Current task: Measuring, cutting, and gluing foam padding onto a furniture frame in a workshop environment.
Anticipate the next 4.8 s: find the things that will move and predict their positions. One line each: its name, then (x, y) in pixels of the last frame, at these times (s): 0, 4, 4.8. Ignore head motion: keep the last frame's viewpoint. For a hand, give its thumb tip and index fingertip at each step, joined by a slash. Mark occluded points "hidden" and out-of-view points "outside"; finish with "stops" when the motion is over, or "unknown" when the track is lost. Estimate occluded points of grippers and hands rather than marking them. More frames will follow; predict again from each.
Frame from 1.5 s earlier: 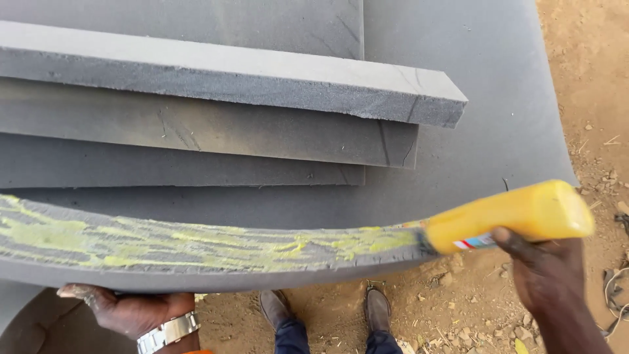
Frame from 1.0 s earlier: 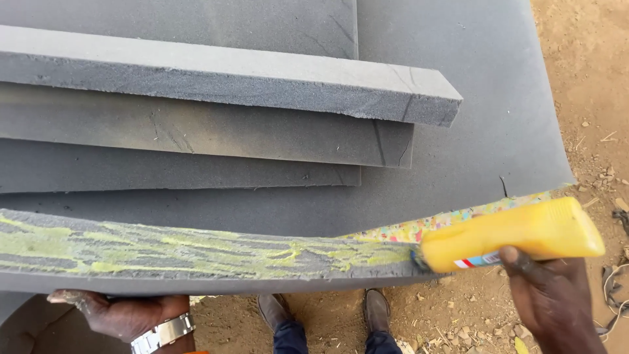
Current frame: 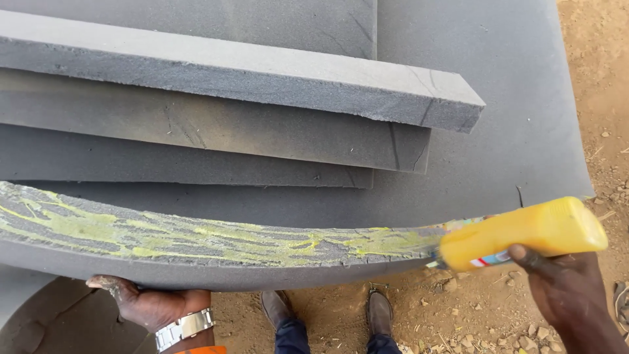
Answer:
yellow glue bottle: (519, 234) hidden (481, 134)
long grey foam strip: (241, 252) (356, 268) (374, 262)
left hand: (93, 285)/(100, 254) (212, 307)/(198, 308) (360, 263)/(366, 270)
right hand: (514, 251)/(531, 214) (511, 241)/(509, 246) (440, 251)/(443, 277)

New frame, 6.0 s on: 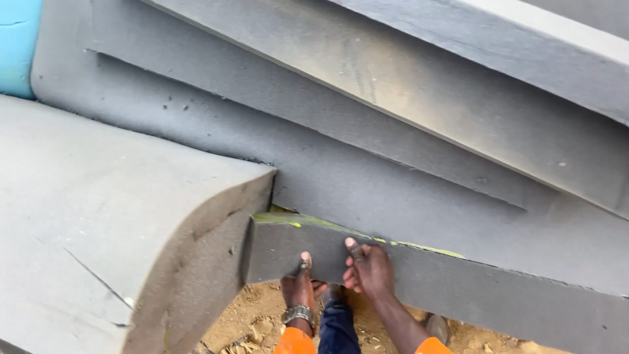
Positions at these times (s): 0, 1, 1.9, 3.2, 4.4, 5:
long grey foam strip: (472, 293) (424, 278) (412, 279) (403, 265) (452, 286) (512, 304)
left hand: (308, 253)/(314, 268) (306, 264)/(310, 286) (284, 242)/(270, 217) (322, 265)/(311, 255) (331, 250)/(274, 223) (465, 315)/(468, 305)
right hand: (350, 243)/(346, 264) (325, 233)/(331, 265) (297, 249)/(300, 242) (300, 234)/(301, 238) (356, 255)/(374, 272) outside/(565, 346)

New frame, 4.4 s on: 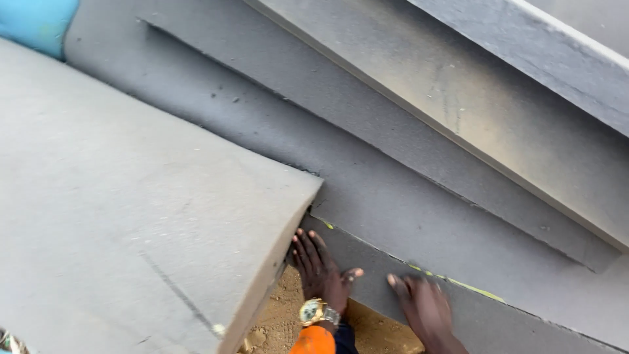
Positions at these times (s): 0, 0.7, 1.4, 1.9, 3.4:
long grey foam strip: (501, 329) (538, 351) outside outside outside
left hand: (365, 272)/(309, 235) outside/(505, 349) outside outside outside
right hand: (391, 280)/(408, 300) outside outside outside outside

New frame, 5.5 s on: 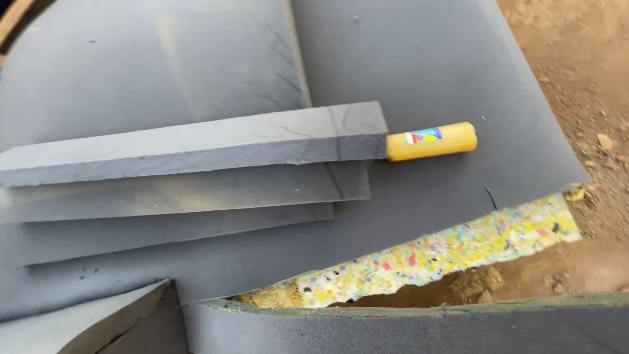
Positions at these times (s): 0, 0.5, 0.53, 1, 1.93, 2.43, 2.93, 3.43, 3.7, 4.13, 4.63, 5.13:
yellow glue bottle: (429, 142) (429, 142) (429, 142) (429, 142) (609, 237) (573, 169) (543, 168) (585, 136) (536, 180) (535, 164) (467, 242) (365, 286)
long grey foam strip: hidden hidden hidden (342, 236) (343, 256) (372, 232) (375, 232) (364, 232) (360, 230) (362, 230) (358, 234) (352, 242)

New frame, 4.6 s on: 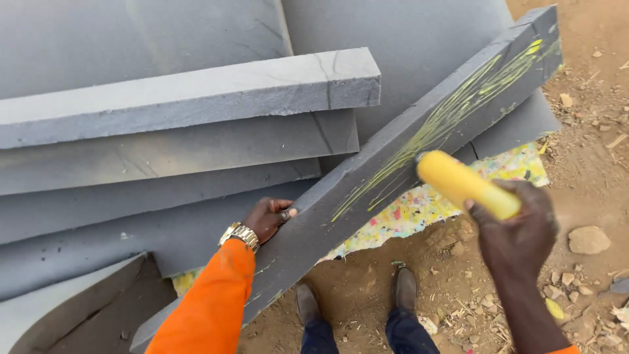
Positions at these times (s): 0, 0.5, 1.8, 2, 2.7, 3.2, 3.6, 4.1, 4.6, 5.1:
yellow glue bottle: (467, 185) (386, 228) (255, 314) (335, 290) outside outside outside outside outside (355, 286)
long grey foam strip: (349, 192) (343, 201) (328, 208) (316, 230) (322, 224) (330, 216) (334, 213) (337, 208) (344, 215) (303, 205)
left hand: (297, 212)/(301, 211) (292, 196)/(294, 193) (227, 257)/(224, 260) (234, 259)/(234, 264) (241, 251)/(227, 268) (250, 257)/(239, 268) (248, 254)/(236, 265) (249, 251)/(237, 263) (252, 260)/(242, 272) (201, 241)/(194, 247)
right hand: (462, 209)/(487, 189) (360, 255)/(384, 241) (248, 351)/(265, 331) (307, 322)/(328, 317) outside outside outside outside outside (319, 347)/(329, 295)

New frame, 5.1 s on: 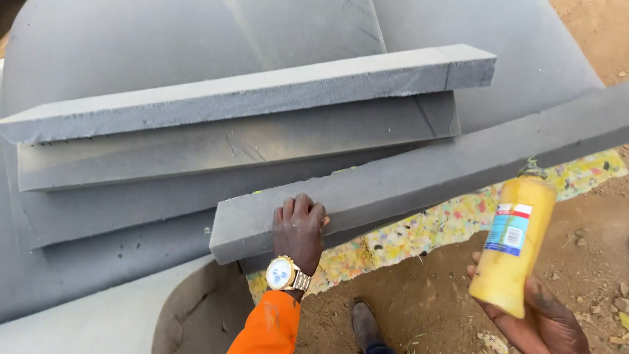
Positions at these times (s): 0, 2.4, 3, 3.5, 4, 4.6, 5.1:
yellow glue bottle: (514, 241) (492, 188) (492, 188) (492, 188) (489, 182) (292, 194) (268, 180)
long grey foam strip: (437, 172) hidden (436, 248) (440, 241) (443, 234) stops

